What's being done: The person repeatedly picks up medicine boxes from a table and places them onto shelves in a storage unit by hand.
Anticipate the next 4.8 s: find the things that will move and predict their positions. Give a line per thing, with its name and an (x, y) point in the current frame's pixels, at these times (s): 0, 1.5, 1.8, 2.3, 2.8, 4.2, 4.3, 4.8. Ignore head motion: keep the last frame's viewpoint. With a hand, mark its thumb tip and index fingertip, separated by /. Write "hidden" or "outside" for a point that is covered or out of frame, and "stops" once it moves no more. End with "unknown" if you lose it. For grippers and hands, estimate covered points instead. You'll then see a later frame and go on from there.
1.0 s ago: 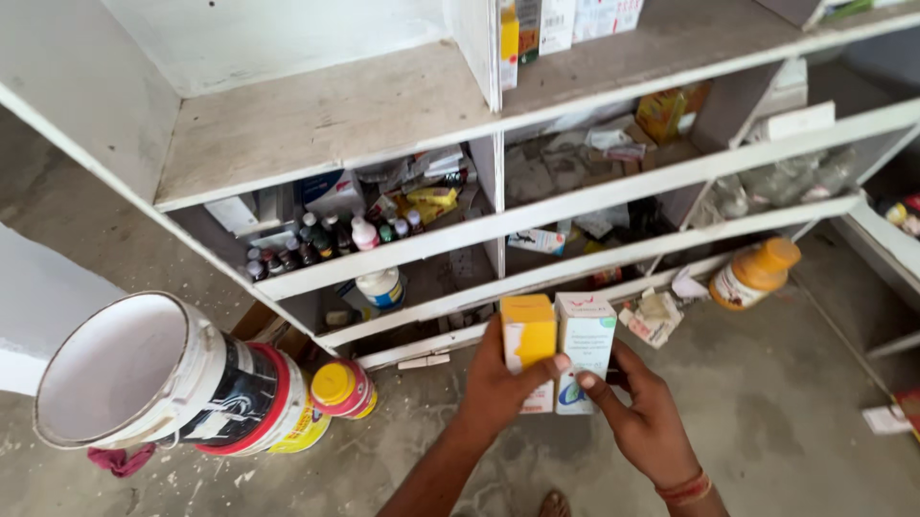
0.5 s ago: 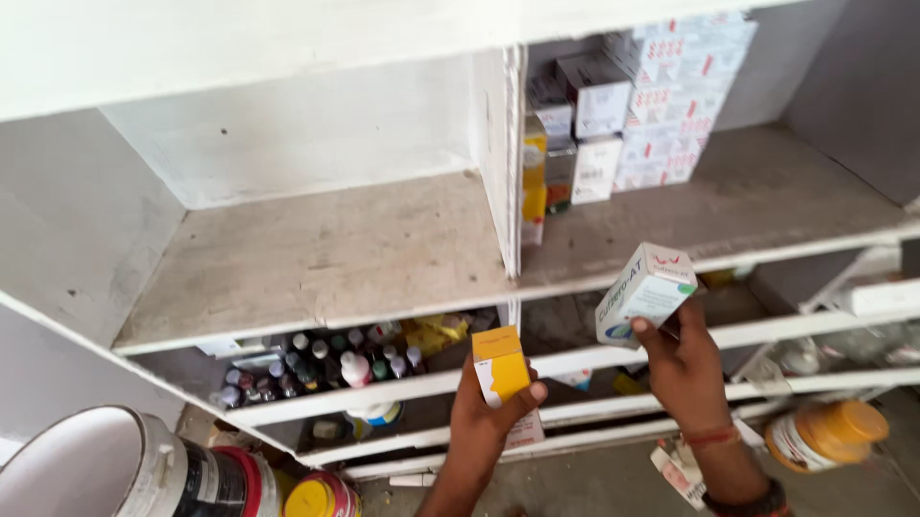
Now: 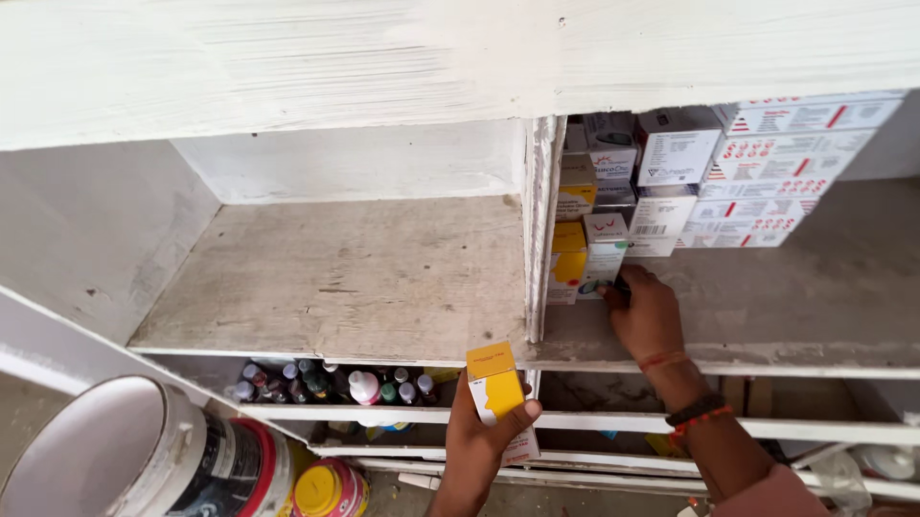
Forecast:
yellow and white medicine box: (494, 383) (669, 205) stops
white and pale green medicine box: (602, 256) (626, 206) stops
left hand: (534, 402)/(508, 366) (605, 360)/(592, 349) (563, 446)/(559, 432) outside outside unknown
right hand: (603, 288)/(611, 273) (660, 277)/(679, 245) (617, 404)/(606, 410) outside outside unknown

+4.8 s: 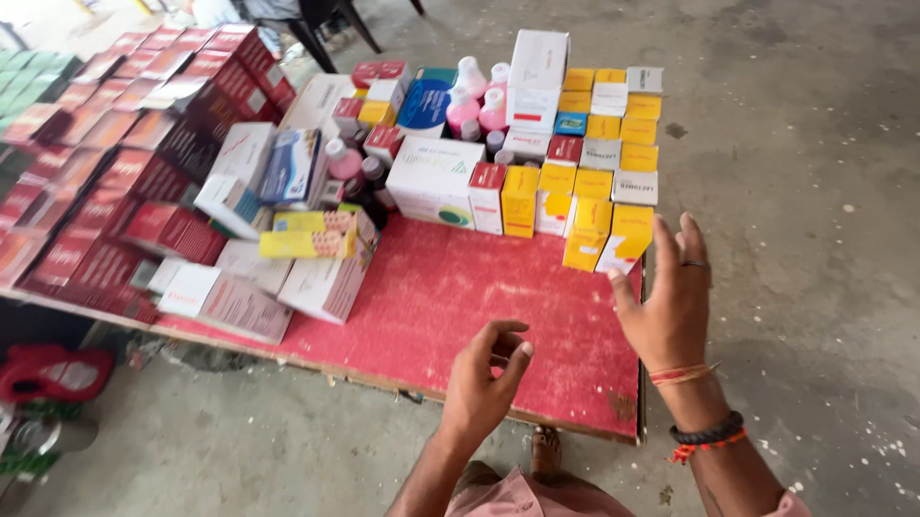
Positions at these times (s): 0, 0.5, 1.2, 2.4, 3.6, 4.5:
yellow and white medicine box: (625, 238) (625, 275) (589, 352) outside hidden hidden
yellow medicine box with creased top flap: (586, 234) (594, 227) (542, 327) hidden hidden hidden
left hand: (526, 343)/(523, 329) (581, 273)/(597, 225) (559, 338)/(557, 282) unknown
right hand: (617, 274)/(660, 223) (629, 298)/(642, 284) (598, 354)/(637, 314) outside unknown

